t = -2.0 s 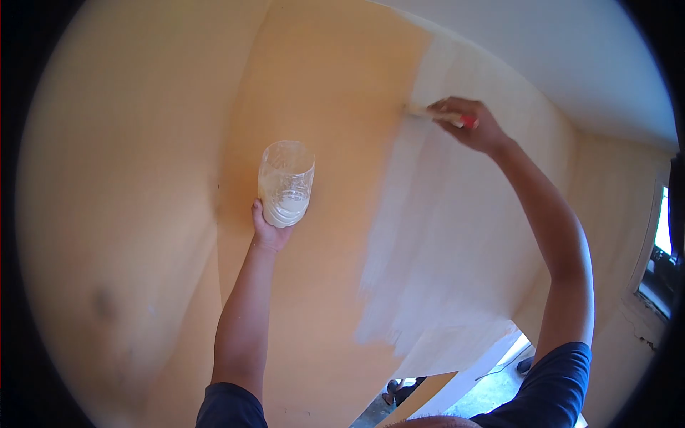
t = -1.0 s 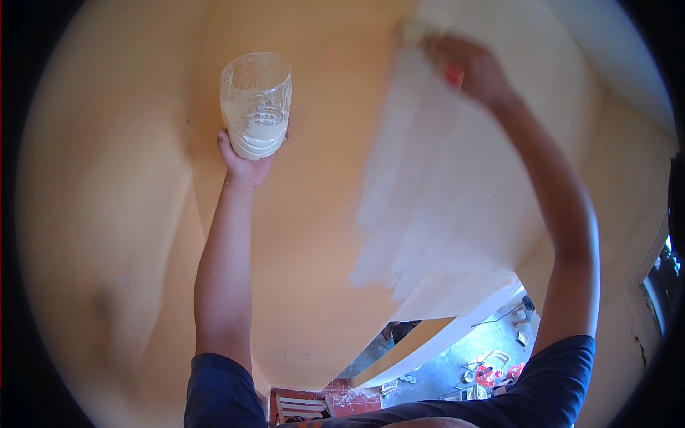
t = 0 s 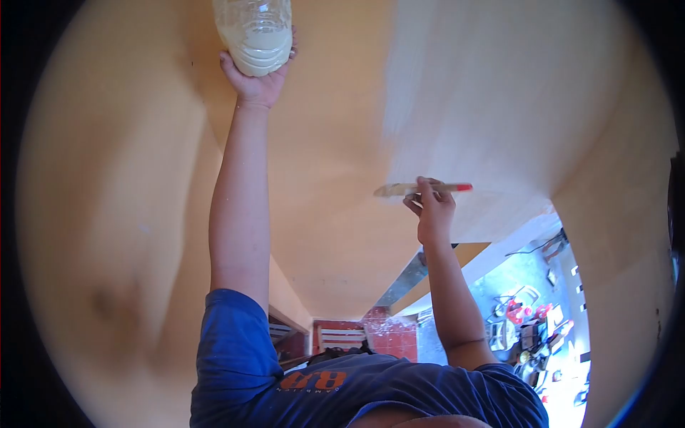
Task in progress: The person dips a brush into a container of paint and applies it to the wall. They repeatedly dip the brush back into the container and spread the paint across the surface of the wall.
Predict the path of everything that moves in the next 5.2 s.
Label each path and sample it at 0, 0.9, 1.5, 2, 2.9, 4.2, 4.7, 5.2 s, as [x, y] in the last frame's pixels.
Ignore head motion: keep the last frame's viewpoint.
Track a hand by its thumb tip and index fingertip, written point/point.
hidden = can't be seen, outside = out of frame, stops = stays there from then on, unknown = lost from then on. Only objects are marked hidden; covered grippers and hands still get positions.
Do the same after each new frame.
clear plastic paint container: [255, 27] [254, 45] [252, 63] [256, 54] [259, 38] [251, 35] [253, 55] [247, 70]
paintbrush with red-tipped handle: [420, 189] [394, 170] [379, 189] [420, 107] [393, 139] [446, 69] [380, 208] [383, 192]
right hand: [419, 180]/[420, 181] [391, 164]/[396, 171] [375, 186]/[380, 188] [408, 98]/[410, 105] [389, 134]/[392, 138] [424, 47]/[428, 55] [376, 200]/[380, 203] [377, 188]/[383, 191]

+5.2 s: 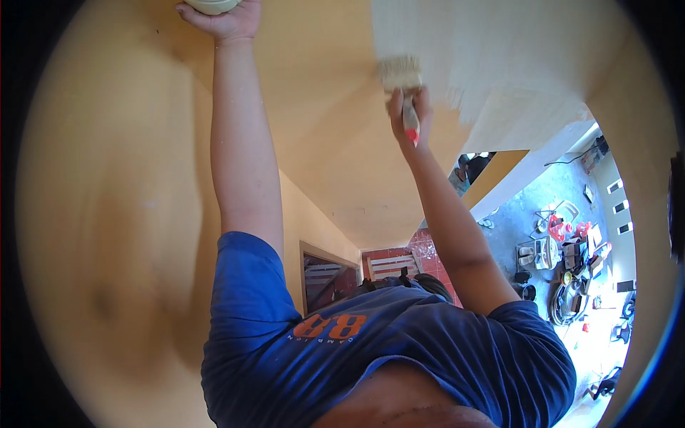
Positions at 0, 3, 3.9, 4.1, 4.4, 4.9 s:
clear plastic paint container: [213, 4] hidden [217, 0] outside outside [235, 33]
paintbrush with red-tipped handle: [406, 94] [404, 115] [402, 167] [416, 193] [413, 201] [421, 37]
left hand: [169, 12]/outside [168, 21]/outside [169, 19]/outside [172, 20]/outside [185, 42]/outside [210, 72]/[245, 20]
right hand: [398, 91]/[406, 93] [411, 138]/[401, 132] [404, 174]/[402, 166] [418, 185]/[418, 187] [417, 193]/[415, 196] [407, 36]/[422, 41]

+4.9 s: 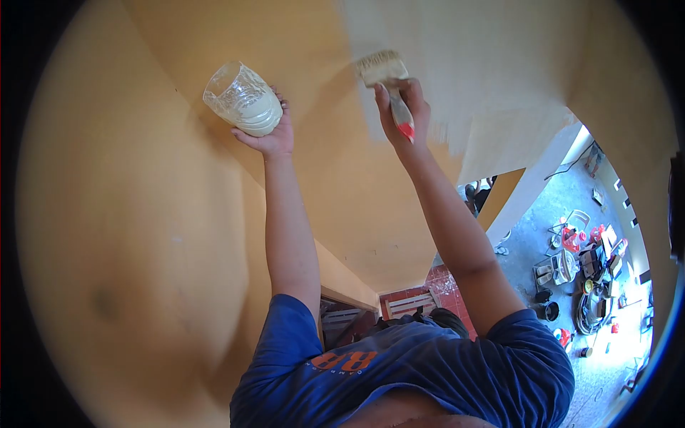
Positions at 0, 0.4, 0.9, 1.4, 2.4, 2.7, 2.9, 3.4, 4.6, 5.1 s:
clear plastic paint container: [243, 100] [248, 104] [249, 106] [249, 108] [250, 111] [251, 112] [251, 114] stops
paintbrush with red-tipped handle: [391, 89] [397, 177] [393, 131] [391, 139] [392, 158] [392, 164] [398, 146] [389, 159] [399, 197] [397, 134]
left hand: [227, 134]/[250, 87] [233, 138]/[255, 91] [232, 140]/[256, 94] [231, 142]/[257, 93] [232, 145]/[257, 96] [233, 146]/[257, 98] [233, 146]/[258, 98] stops
right hand: [379, 91]/[393, 93] [391, 170]/[397, 171] [386, 131]/[393, 135] [384, 133]/[391, 132] [385, 157]/[393, 154] [387, 158]/[395, 153] [389, 138]/[395, 138] [384, 153]/[392, 150] [393, 194]/[398, 186] [404, 146]/[383, 128]

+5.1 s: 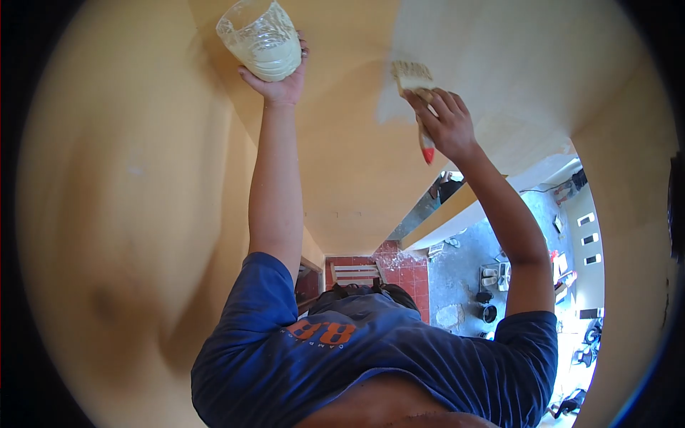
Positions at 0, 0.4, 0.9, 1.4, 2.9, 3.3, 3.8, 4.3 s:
paintbrush with red-tipped handle: [418, 104] [393, 145] [398, 144] [444, 37] hidden hidden hidden hidden
right hand: [420, 118]/[408, 93] [400, 154]/[385, 138] [405, 157]/[390, 141] [444, 56]/[427, 27] unknown

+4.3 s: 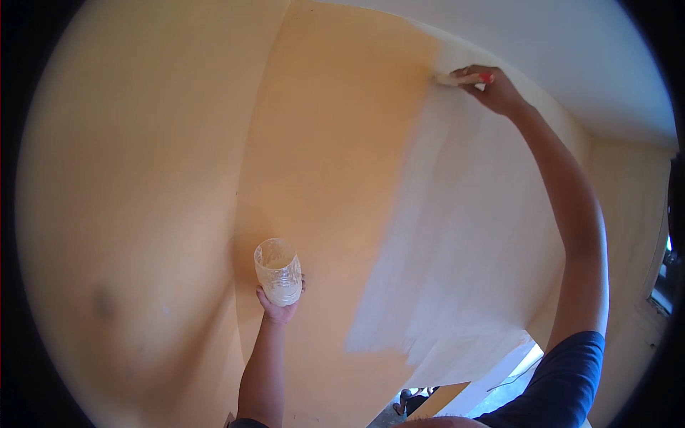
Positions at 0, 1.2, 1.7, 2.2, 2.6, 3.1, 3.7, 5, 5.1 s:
clear plastic paint container: [278, 272] [279, 272] [278, 271] [276, 271] [275, 270] [274, 272] [273, 348] [291, 407] [293, 409]
paintbrush with red-tipped handle: [463, 79] [419, 246] [432, 148] [453, 158] [395, 300] outside outside outside outside
left hand: [252, 286]/[287, 265] [251, 285]/[286, 264] [252, 285]/[287, 265] [252, 283]/[287, 263] [252, 285]/[288, 266] [255, 287]/[284, 265] [248, 352]/[290, 347] [277, 406]/[311, 404] [277, 404]/[310, 403]
right hand: [464, 78]/[457, 69] [429, 241]/[415, 233] [439, 159]/[428, 144] [451, 169]/[448, 158] [403, 303]/[391, 295] outside outside outside outside

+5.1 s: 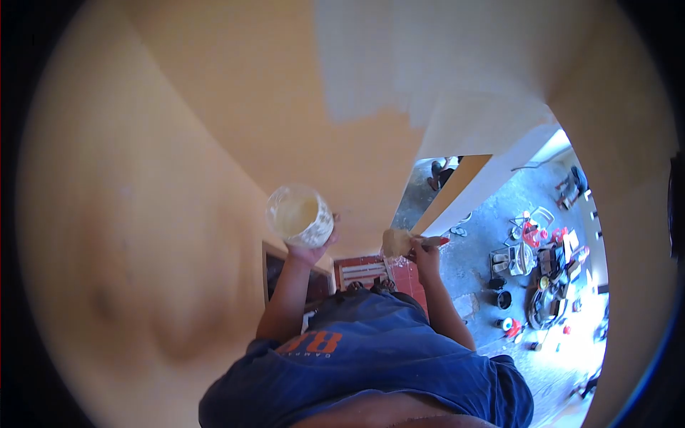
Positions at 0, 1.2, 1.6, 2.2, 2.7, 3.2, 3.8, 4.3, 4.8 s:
clear plastic paint container: [301, 216] [337, 234] [332, 240] [329, 244] [327, 242] [326, 239] [337, 226] [344, 225] [344, 225]
paintbrush with red-tipped handle: [411, 243] [415, 210] [370, 246] [346, 246] [335, 248] [334, 242] [360, 225] [369, 227] [382, 216]
left hand: [283, 218]/[317, 202] [293, 217]/[332, 209] [295, 220]/[332, 214] [300, 226]/[327, 219] [301, 224]/[327, 218] [300, 222]/[324, 215] [302, 212]/[331, 207] [309, 212]/[343, 207] [311, 211]/[345, 203]
right hand: [413, 240]/[413, 237] [435, 226]/[429, 204] [382, 258]/[380, 241] [345, 254]/[343, 240] [336, 256]/[332, 242] [332, 249]/[328, 238] [355, 232]/[355, 218] [372, 236]/[372, 219] [391, 228]/[393, 210]

